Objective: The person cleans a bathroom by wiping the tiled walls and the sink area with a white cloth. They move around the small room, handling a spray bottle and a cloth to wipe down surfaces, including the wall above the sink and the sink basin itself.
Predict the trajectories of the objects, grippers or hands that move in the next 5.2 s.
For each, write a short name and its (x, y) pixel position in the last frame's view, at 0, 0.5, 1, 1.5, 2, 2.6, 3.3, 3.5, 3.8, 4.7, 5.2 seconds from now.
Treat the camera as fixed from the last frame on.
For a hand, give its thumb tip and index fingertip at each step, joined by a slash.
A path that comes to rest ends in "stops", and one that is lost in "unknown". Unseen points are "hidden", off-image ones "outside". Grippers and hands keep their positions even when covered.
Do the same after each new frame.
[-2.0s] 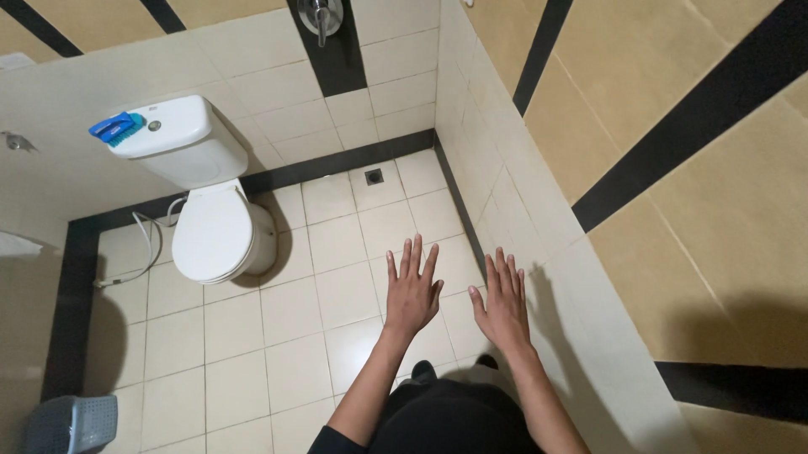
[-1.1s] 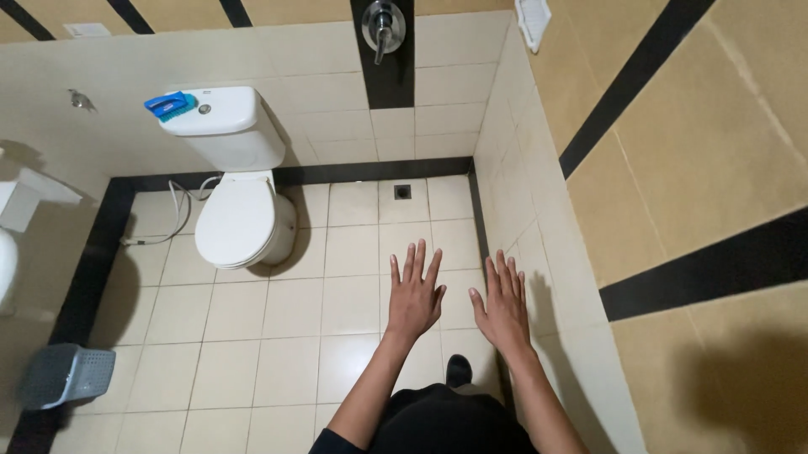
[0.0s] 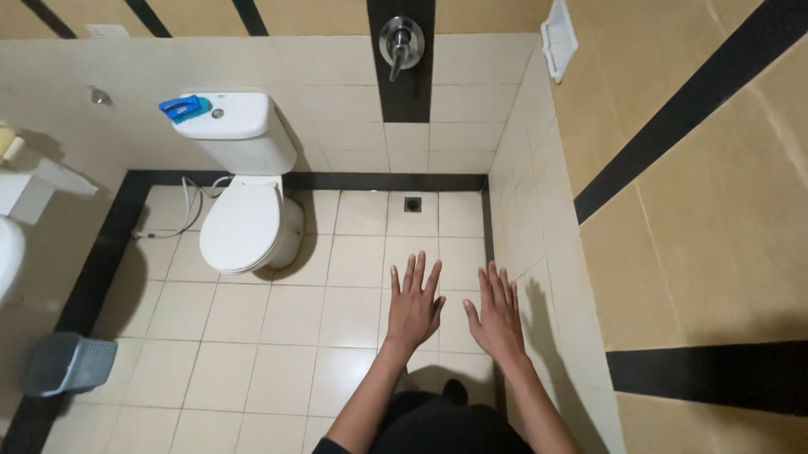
left hand: (443, 297)/(437, 261) (411, 261)/(408, 223) (406, 255)/(408, 219) (406, 245)/(409, 209) (407, 216)/(406, 179) (425, 195)/(421, 160) (392, 187)/(379, 156) (354, 184)/(338, 155) (294, 195)/(271, 170) (205, 214)/(172, 199) (171, 199)/(133, 189)
right hand: (467, 300)/(483, 268) (433, 273)/(453, 243) (427, 265)/(452, 240) (428, 253)/(451, 229) (434, 221)/(455, 194) (448, 201)/(466, 174) (414, 193)/(421, 165) (379, 186)/(384, 157) (324, 192)/(320, 163) (229, 199)/(216, 175) (192, 182)/(174, 163)

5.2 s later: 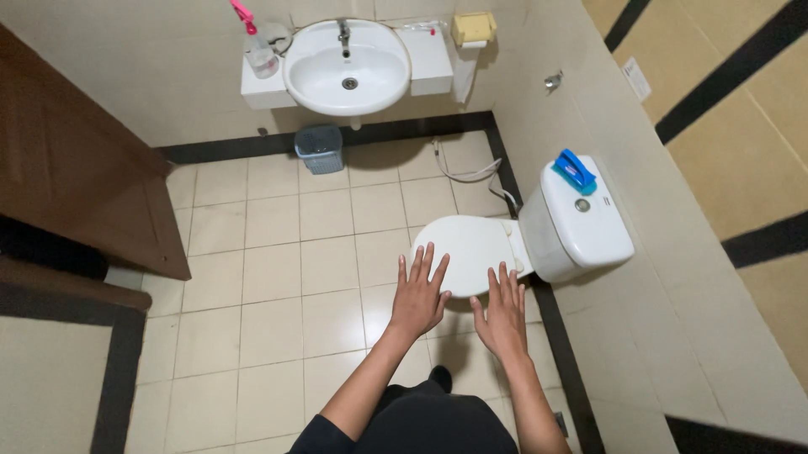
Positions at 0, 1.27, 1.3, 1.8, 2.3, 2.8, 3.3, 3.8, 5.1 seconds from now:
left hand: (447, 291)/(445, 254) (341, 205)/(332, 172) (338, 204)/(330, 171) (318, 189)/(308, 157) (304, 143)/(290, 115) (298, 100)/(281, 74) (299, 84)/(284, 58) (289, 58)/(282, 30) (300, 63)/(299, 31)
right hand: (475, 298)/(493, 269) (360, 214)/(375, 187) (357, 213)/(373, 187) (338, 196)/(351, 169) (323, 145)/(329, 119) (319, 99)/(322, 74) (317, 86)/(320, 62) (305, 73)/(314, 46) (313, 73)/(329, 55)

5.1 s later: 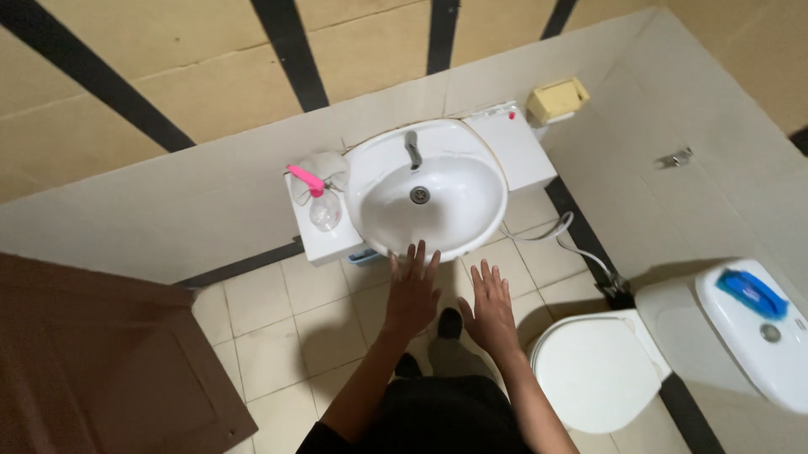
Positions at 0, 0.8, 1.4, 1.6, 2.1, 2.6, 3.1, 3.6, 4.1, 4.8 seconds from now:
clear spray bottle with pink trigger: (323, 204) (323, 204) (323, 204) (323, 204) (323, 204) (324, 205) (326, 206) (324, 205) (338, 201) (420, 201)
left hand: (443, 292)/(436, 252) (387, 225)/(366, 193) (374, 218)/(347, 194) (360, 220)/(327, 200) (327, 206)/(288, 190) (321, 204)/(298, 181) (323, 201)/(301, 182) (321, 201)/(301, 180) (335, 196)/(320, 177) (420, 207)/(411, 176)
right hand: (460, 300)/(475, 267) (410, 221)/(410, 183) (397, 209)/(391, 177) (388, 200)/(382, 169) (334, 180)/(324, 148) (291, 178)/(284, 142) (289, 174)/(281, 152) (288, 172)/(282, 152) (301, 161)/(295, 139) (406, 166)/(413, 139)

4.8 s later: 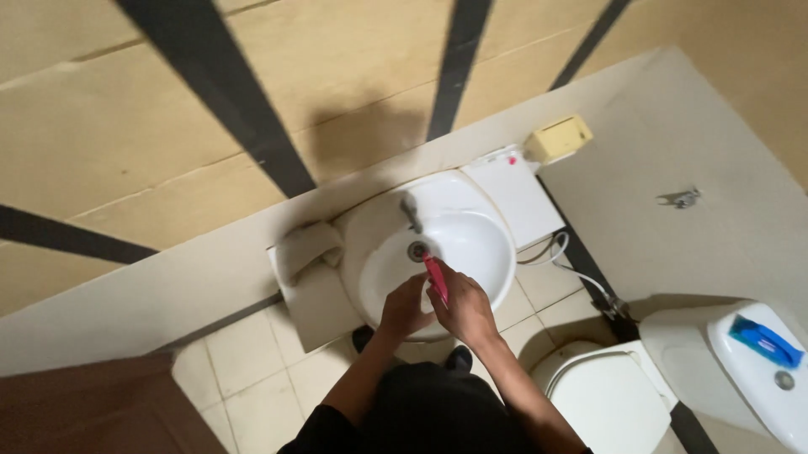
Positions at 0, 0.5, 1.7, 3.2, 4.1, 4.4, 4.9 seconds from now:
clear spray bottle with pink trigger: (433, 285) (516, 306) (540, 275) (530, 188) (524, 178) stops
left hand: (440, 308)/(427, 273) (529, 337)/(521, 298) (553, 280)/(543, 252) (549, 186)/(540, 166) (548, 189)/(512, 159) (532, 216)/(509, 190) (542, 214)/(523, 187)
right hand: (432, 292)/(437, 257) (543, 319)/(549, 284) (564, 251)/(572, 223) (560, 155)/(560, 131) (549, 156)/(567, 118) (575, 173)/(586, 131) (579, 189)/(584, 151)

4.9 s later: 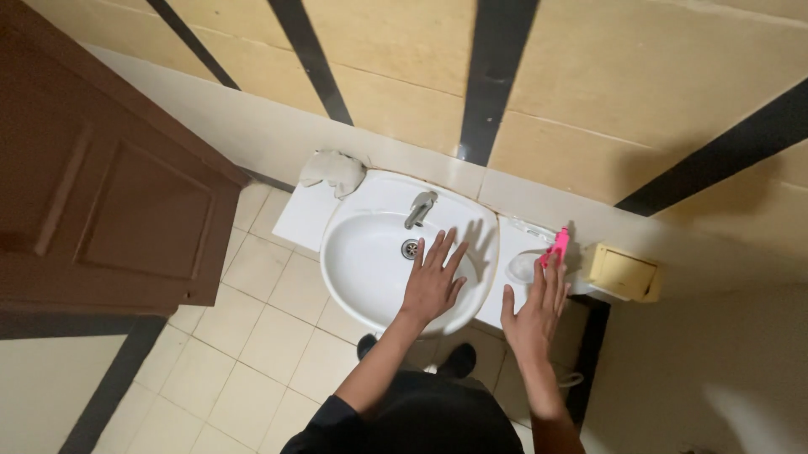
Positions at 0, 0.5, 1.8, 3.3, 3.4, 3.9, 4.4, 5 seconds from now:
left hand: (463, 278)/(464, 241) (351, 281)/(350, 246) (189, 280)/(167, 252) (188, 191)/(184, 156) (192, 186)/(187, 152) (226, 157)/(230, 123) (260, 158)/(270, 127) (287, 151)/(305, 125)
right hand: (508, 287)/(540, 259) (424, 292)/(430, 270) (238, 252)/(237, 214) (213, 191)/(227, 161) (213, 189)/(231, 161) (255, 156)/(276, 131) (281, 166)/(303, 141) (297, 165)/(322, 147)

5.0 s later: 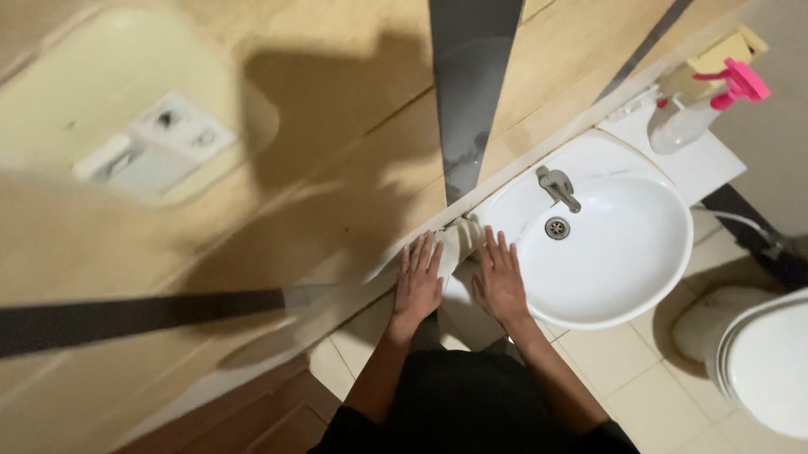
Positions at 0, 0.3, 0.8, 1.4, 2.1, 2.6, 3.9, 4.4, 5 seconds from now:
white cloth: (454, 243) (446, 248) (450, 248) (509, 275) (509, 273) (499, 267) (468, 266) (476, 283) (487, 278)
left hand: (442, 280)/(439, 241) (441, 283)/(436, 241) (437, 282)/(441, 244) (486, 298)/(517, 280) (506, 304)/(521, 289) (478, 285)/(497, 276) (443, 271)/(463, 267) (446, 294)/(467, 291) (458, 309)/(477, 298)
right hand: (475, 277)/(481, 237) (463, 258)/(454, 227) (461, 257)/(458, 230) (529, 307)/(532, 278) (539, 318)/(532, 286) (515, 302)/(508, 268) (472, 293)/(474, 263) (480, 317)/(478, 288) (505, 336)/(487, 301)

